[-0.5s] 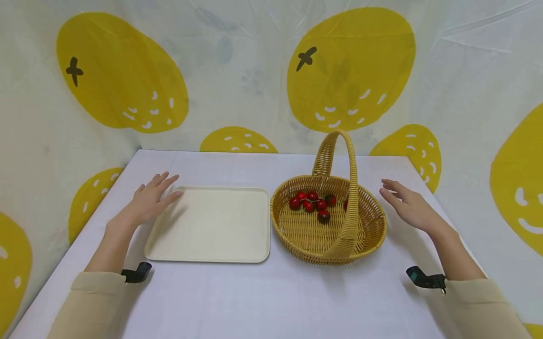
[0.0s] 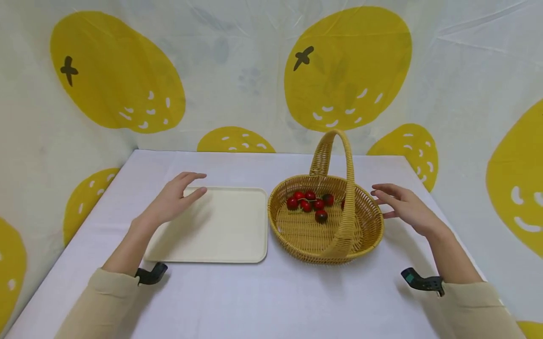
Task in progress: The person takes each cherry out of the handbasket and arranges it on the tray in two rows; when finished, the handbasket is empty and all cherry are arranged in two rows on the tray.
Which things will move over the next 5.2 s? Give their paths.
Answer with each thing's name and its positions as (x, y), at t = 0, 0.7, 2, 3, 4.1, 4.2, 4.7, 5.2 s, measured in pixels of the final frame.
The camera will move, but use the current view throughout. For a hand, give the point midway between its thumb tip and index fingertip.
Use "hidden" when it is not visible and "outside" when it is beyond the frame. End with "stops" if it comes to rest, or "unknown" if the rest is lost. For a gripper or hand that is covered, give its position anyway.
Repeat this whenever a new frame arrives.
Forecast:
dark red cherry: (321, 216) (321, 216) (321, 216) (323, 215) (321, 214) (320, 211) (307, 196) (289, 189)
left hand: (209, 183) (259, 190) (323, 202) (332, 217) (332, 217) (330, 215) (317, 198) (299, 190)
right hand: (382, 190) (377, 200) stops

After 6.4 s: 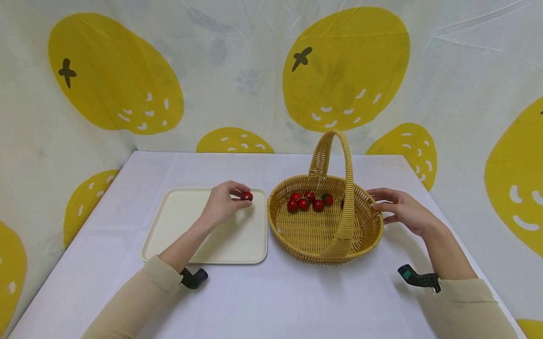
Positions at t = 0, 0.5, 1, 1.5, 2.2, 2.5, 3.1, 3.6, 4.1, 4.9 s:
dark red cherry: (247, 197) (247, 204) (246, 207) stops
left hand: (255, 198) (256, 206) (254, 210) (254, 209) (260, 195) (279, 192) (306, 200) (310, 201) (309, 204) (307, 214)

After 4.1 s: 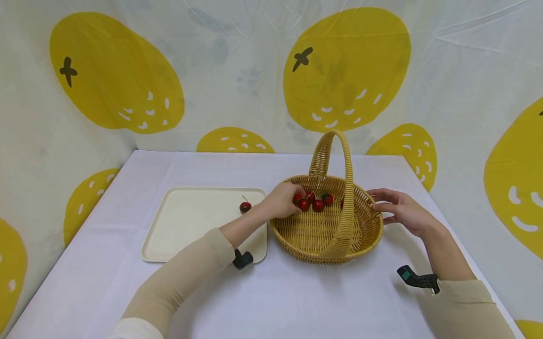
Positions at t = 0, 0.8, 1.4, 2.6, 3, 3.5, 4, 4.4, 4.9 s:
red cherry: hidden (299, 214) (303, 213) (288, 202) (275, 198) (257, 195) (239, 195) (230, 197) (226, 203)
left hand: (309, 205) (306, 214) (310, 214) (297, 205) (284, 200) (265, 198) (246, 196) (237, 198) (233, 205)

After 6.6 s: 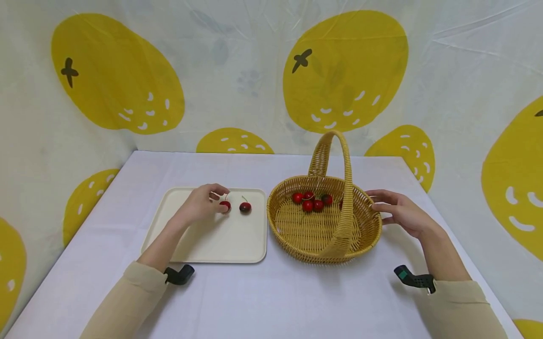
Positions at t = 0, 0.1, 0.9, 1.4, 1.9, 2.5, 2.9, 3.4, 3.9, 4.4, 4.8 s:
left hand: (233, 201) (235, 199) (279, 196) (305, 208) (314, 210) (318, 204) (318, 205) (318, 211) (319, 215) (320, 213) (319, 210)

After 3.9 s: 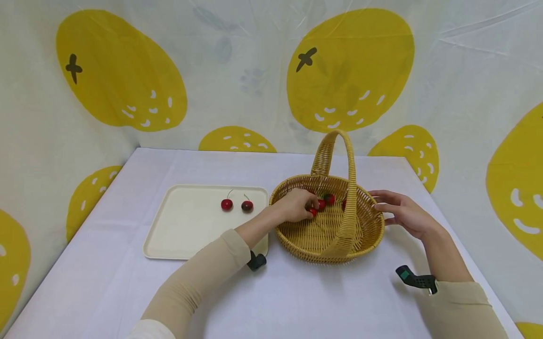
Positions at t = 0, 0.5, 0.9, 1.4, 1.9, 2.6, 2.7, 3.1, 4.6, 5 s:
red cherry: (312, 213) (314, 211) (313, 207) (307, 200) (300, 194) (275, 189) (271, 188) (263, 189) (216, 193) (210, 198)
left hand: (322, 215) (323, 213) (322, 210) (317, 202) (309, 193) (283, 190) (280, 189) (271, 189) (223, 191) (217, 199)

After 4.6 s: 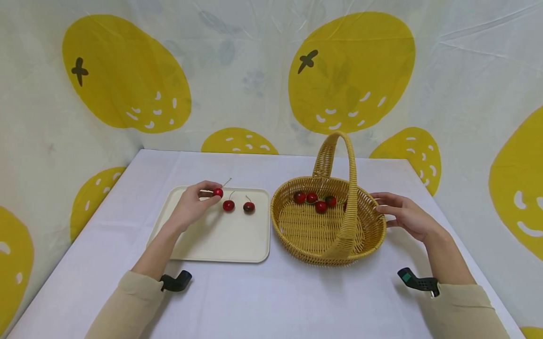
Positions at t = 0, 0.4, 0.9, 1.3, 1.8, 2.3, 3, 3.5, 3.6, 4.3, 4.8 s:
red cherry: (218, 193) (212, 198) (208, 202) stops
left hand: (225, 192) (219, 199) (216, 203) (217, 203) (215, 204) (215, 201) (246, 190) (278, 193) (284, 196) (310, 197) (315, 197)

